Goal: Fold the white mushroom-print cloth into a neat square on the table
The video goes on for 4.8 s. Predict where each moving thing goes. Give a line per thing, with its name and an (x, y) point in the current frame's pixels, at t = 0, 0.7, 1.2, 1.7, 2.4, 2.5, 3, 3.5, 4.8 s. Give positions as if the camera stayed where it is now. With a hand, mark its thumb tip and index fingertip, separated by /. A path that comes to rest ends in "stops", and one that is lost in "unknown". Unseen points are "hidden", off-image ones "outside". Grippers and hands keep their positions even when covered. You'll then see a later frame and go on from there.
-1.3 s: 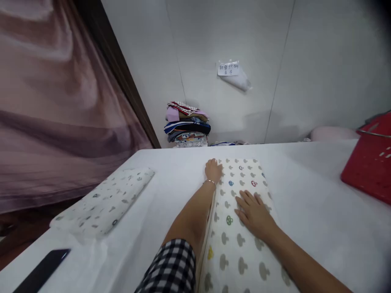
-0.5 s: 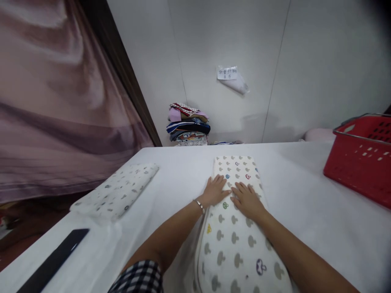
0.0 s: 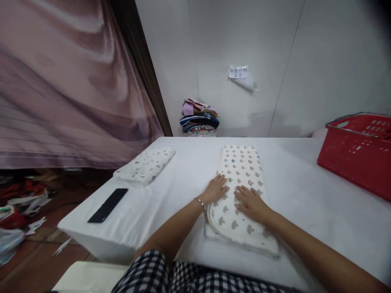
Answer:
left hand: (228, 188)/(229, 181) (222, 175)/(221, 177) (219, 174)/(218, 175) (220, 171)/(219, 173) (220, 166)/(218, 168) (221, 167)/(219, 168) (223, 170)/(219, 171) (224, 164)/(220, 167) (225, 154)/(221, 157)
right hand: (237, 201)/(234, 190) (257, 192)/(253, 185) (258, 194)/(256, 186) (258, 194)/(257, 185) (257, 194)/(256, 186) stops

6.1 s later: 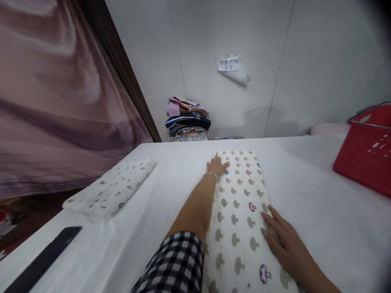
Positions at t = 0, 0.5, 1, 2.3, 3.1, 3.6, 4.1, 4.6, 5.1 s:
white mushroom-print cloth: (239, 207) (240, 211) (241, 224) (241, 231) (239, 231) (239, 230) (238, 229) (240, 226) (239, 228)
left hand: (228, 162)/(221, 157) (229, 212)/(224, 192) (206, 258)/(203, 235) (193, 281)/(195, 286) (194, 278)/(194, 268) (192, 281)/(195, 279) (193, 279)/(195, 280) (193, 284)/(194, 282) (195, 283)/(195, 284)
right hand: (265, 231)/(261, 214) (264, 228)/(260, 212) (263, 237)/(255, 217) (205, 270)/(201, 273) (205, 273)/(204, 279) (198, 272)/(194, 277) (205, 267)/(198, 267) (211, 222)/(207, 224) (209, 225)/(209, 229)

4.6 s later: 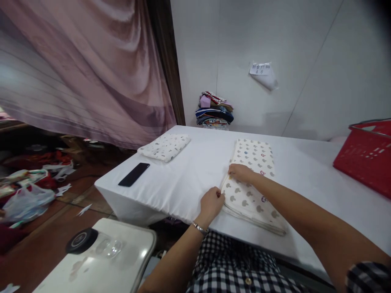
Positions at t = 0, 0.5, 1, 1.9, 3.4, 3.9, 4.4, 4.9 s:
left hand: (221, 196)/(221, 197) (222, 195)/(221, 197) (221, 195)/(221, 197) (224, 186)/(222, 193) (222, 187)/(221, 192) (222, 188)/(219, 194) (230, 191)/(229, 180) (230, 193)/(230, 182)
right hand: (232, 174)/(229, 176) (232, 173)/(231, 176) (231, 176)/(227, 176) (228, 177)/(225, 178) (227, 172)/(228, 165) (227, 173)/(228, 166) (233, 162)/(232, 165) (233, 153)/(234, 151)

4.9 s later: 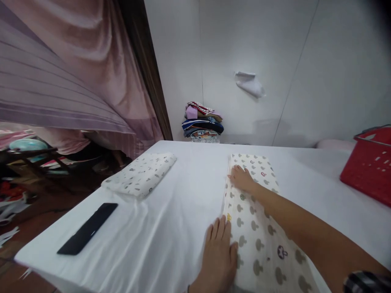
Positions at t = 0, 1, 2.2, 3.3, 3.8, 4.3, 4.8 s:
white mushroom-print cloth: (257, 208) (257, 207) (271, 221) (264, 212) (260, 211) (257, 206) (258, 207)
left hand: (233, 245)/(231, 223) (232, 243)/(231, 222) (238, 253)/(240, 242) (214, 275)/(236, 260) (220, 268)/(239, 258) (218, 261)/(241, 256) (221, 268)/(242, 260)
right hand: (230, 176)/(230, 171) (223, 218)/(223, 201) outside outside/(308, 283) (320, 292)/(294, 273) (317, 288)/(293, 266) outside/(297, 272)

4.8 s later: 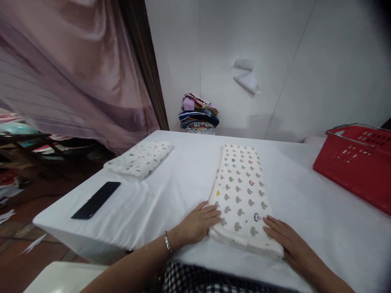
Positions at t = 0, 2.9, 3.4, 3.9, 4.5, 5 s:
white mushroom-print cloth: (241, 186) (252, 175) (258, 178) (266, 197) (262, 196) (260, 197)
left hand: (208, 228)/(224, 221) (197, 182)/(189, 177) (203, 182)/(194, 175) (207, 184)/(203, 175) (221, 169)/(220, 165) (226, 167)/(226, 167)

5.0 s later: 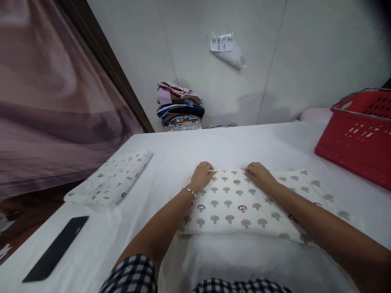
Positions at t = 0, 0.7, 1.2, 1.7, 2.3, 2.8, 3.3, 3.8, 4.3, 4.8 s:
left hand: (214, 172)/(214, 172) (212, 172)/(213, 173) (215, 175)/(216, 172) (215, 170)/(214, 172) (216, 173)/(215, 175) (215, 170)/(214, 173) (214, 170)/(214, 175) (209, 169)/(207, 173) (205, 169)/(202, 173) (198, 170)/(197, 171)

